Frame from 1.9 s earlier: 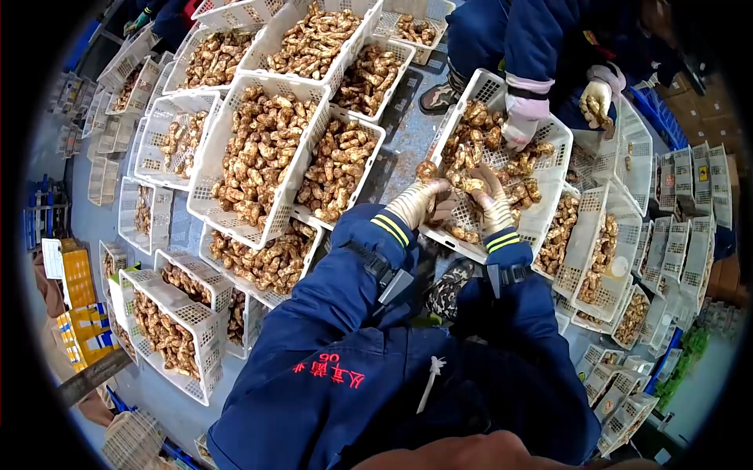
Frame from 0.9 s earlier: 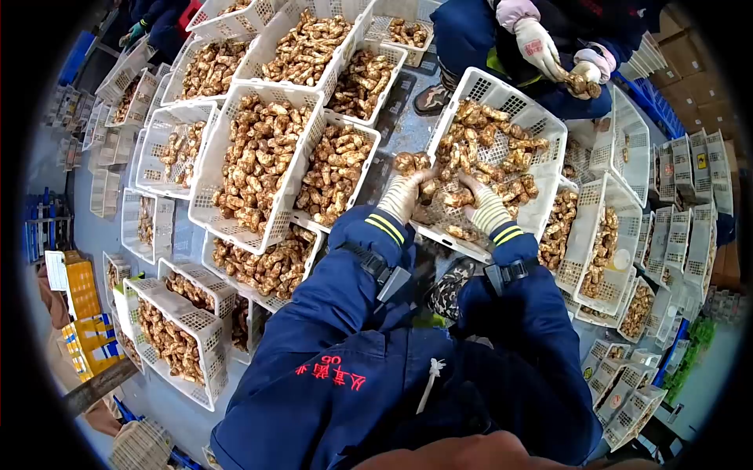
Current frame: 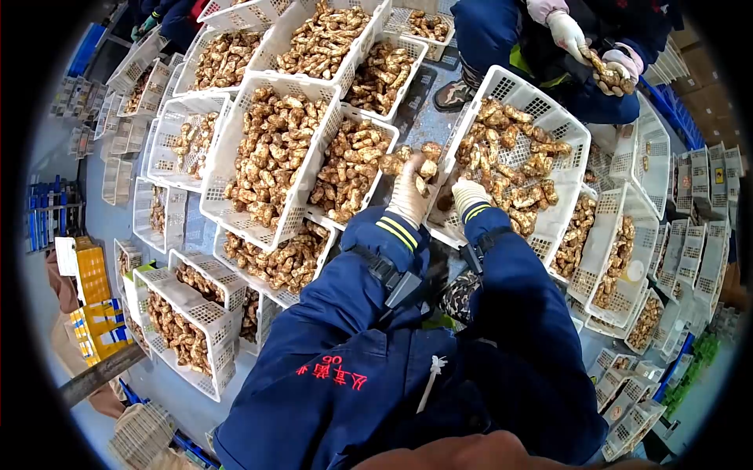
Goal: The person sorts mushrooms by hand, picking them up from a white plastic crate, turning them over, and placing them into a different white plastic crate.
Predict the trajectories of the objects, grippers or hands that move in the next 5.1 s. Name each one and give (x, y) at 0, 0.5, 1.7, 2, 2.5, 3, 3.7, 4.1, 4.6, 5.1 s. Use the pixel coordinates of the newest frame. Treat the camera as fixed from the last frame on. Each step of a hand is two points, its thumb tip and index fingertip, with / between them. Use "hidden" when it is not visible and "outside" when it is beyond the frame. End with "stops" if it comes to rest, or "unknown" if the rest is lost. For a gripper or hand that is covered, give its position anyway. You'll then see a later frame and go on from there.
bunch of brown mushrooms: (412, 162) (428, 166) (304, 286) (272, 288) hidden hidden hidden hidden hidden hidden
left hand: (415, 157)/(426, 157) (423, 154)/(445, 153) (287, 282)/(300, 271) (255, 288)/(264, 278) (306, 276)/(313, 278) (306, 262)/(313, 258) (449, 187)/(458, 184) (461, 196)/(463, 190) (459, 197)/(459, 189) (473, 215)/(474, 201)
right hand: (460, 192)/(459, 188) (471, 199)/(486, 189) (452, 243)/(452, 226) (444, 249)/(444, 234) (453, 249)/(453, 236) (475, 245)/(476, 234) (488, 240)/(497, 234) (483, 243)/(497, 236) (487, 234)/(496, 220) (489, 244)/(513, 218)

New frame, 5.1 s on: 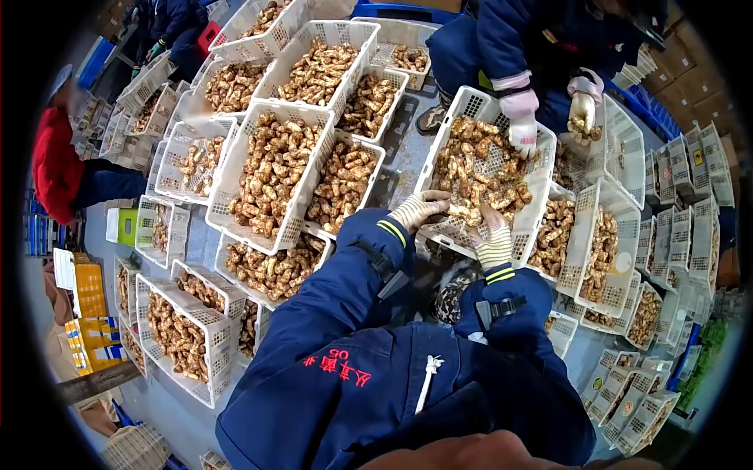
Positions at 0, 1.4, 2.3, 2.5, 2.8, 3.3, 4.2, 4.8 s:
brown mushroom with pale stem: (465, 214) (459, 220) (438, 212) (438, 209) (441, 212) hidden hidden hidden
bunch of thick brown mushrooms: hidden hidden hidden hidden hidden hidden (461, 237) (437, 192)
left hand: (448, 204)/(449, 196) (456, 232)/(456, 213) (449, 200)/(451, 192) (443, 195)/(451, 192) (446, 206)/(452, 201) (382, 141)/(381, 138) (430, 200)/(466, 207) (425, 165)/(451, 176)
right hand: (465, 230)/(483, 205) (471, 218)/(472, 211) (470, 235)/(471, 228) (473, 234)/(476, 227) (479, 211)/(486, 202) (464, 204)/(478, 189) (495, 252)/(507, 223) (505, 214)/(507, 208)

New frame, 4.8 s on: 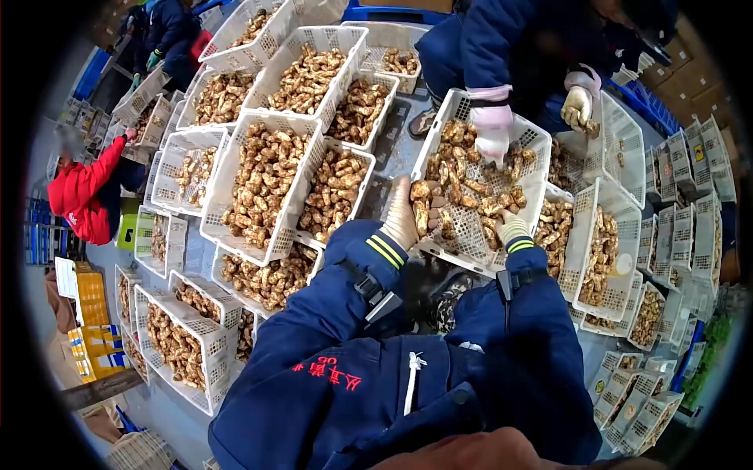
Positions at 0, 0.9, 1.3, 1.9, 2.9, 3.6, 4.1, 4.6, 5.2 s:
bunch of thick brown mushrooms: (421, 202) (442, 216) (424, 196) (428, 194) (420, 215) (278, 301) (285, 289) hidden hidden
left hand: (408, 175)/(436, 185) (457, 223)/(466, 213) (439, 199)/(443, 192) (441, 192)/(444, 185) (445, 245)/(436, 186) (257, 298)/(276, 283) (269, 282)/(282, 278) (295, 275)/(302, 275) (315, 259)/(306, 251)
right hand: (498, 221)/(501, 213) (468, 216)/(464, 211) (496, 204)/(494, 196) (479, 191)/(475, 184) (453, 234)/(452, 206) (462, 240)/(458, 228) (431, 254)/(429, 243) (429, 254)/(427, 245) (453, 246)/(452, 238)

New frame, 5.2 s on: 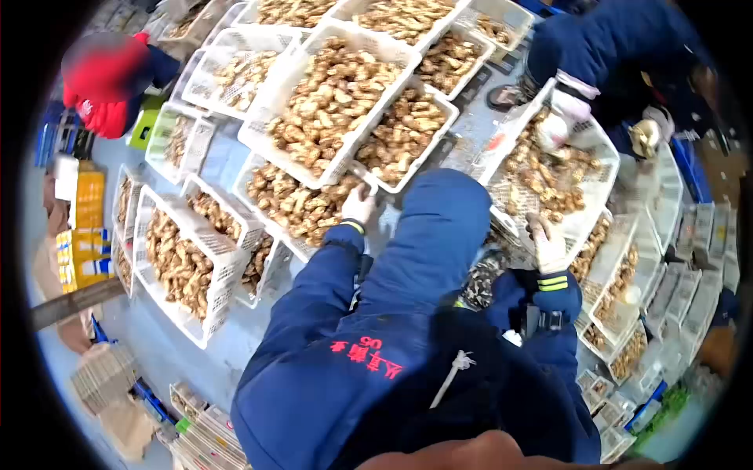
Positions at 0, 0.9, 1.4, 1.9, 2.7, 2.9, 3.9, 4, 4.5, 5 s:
brown-capped mushroom with pale stem: hidden hidden (548, 208) (557, 199) (562, 219) (625, 262) hidden hidden hidden hidden
bunch of brown mushrooms: hidden hidden hidden hidden hidden hidden hidden (532, 196) (523, 154) (526, 161)
left hand: (374, 195)/(363, 184) (538, 147)/(543, 143) (544, 190)/(529, 180) (550, 202)/(547, 177) (557, 202)/(553, 175) (537, 191)/(531, 176) (529, 189)/(531, 167) (525, 201)/(540, 175) (530, 169)/(524, 159) (537, 180)/(532, 166)
right hand: (534, 225)/(532, 217) (533, 231)/(540, 222) (551, 210)/(548, 198) (568, 214)/(566, 193) (569, 232)/(564, 221) (626, 270)/(620, 263) (518, 199)/(524, 197) (530, 201)/(526, 198) (537, 186)/(542, 176) (529, 192)/(535, 190)

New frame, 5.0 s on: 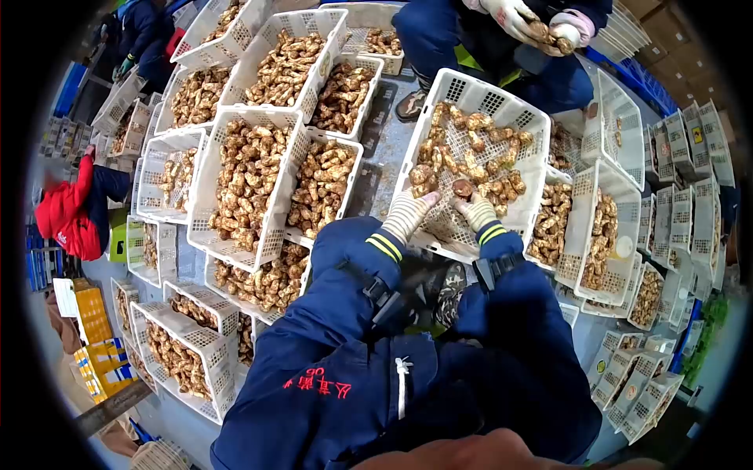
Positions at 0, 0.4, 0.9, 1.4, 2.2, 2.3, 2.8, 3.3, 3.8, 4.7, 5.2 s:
bunch of brown mushrooms: (422, 180) (446, 202) (424, 178) (426, 179) (420, 172) (420, 172) (439, 175) (395, 195) (272, 309) hidden hidden
left hand: (439, 195)/(433, 181) (447, 219)/(449, 211) (437, 190)/(434, 185) (440, 193)/(433, 176) (433, 186)/(423, 170) (432, 186)/(423, 171) (443, 192)/(431, 172) (389, 218)/(403, 220) (268, 318)/(273, 298) (274, 285)/(285, 280) (319, 172)/(328, 161)
right hand: (451, 202)/(462, 195) (456, 226)/(456, 213) (509, 177)/(518, 178) (481, 196)/(482, 183) (498, 185)/(505, 179) (501, 186)/(509, 183) (467, 200)/(479, 178) (393, 232)/(428, 202) (294, 301)/(289, 290) (435, 241)/(435, 230) (444, 194)/(451, 183)

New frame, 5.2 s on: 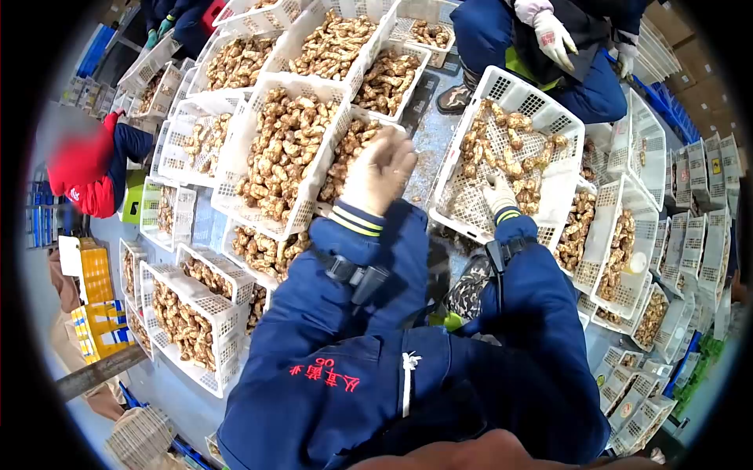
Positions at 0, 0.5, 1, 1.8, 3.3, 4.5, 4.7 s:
small brown mushroom: hidden (476, 162) (479, 183) (460, 157) (479, 168) hidden hidden
left hand: (383, 140)/(391, 131) (472, 150)/(468, 145) (481, 194)/(477, 174) (476, 158)/(464, 149) (488, 174)/(486, 166) (509, 208)/(517, 215) (500, 205)/(510, 214)
right hand: (483, 185)/(490, 176) (469, 158)/(479, 162) (466, 206)/(478, 192) (481, 153)/(492, 141) (503, 163)/(509, 153) (521, 228)/(528, 225) (512, 217)/(511, 214)

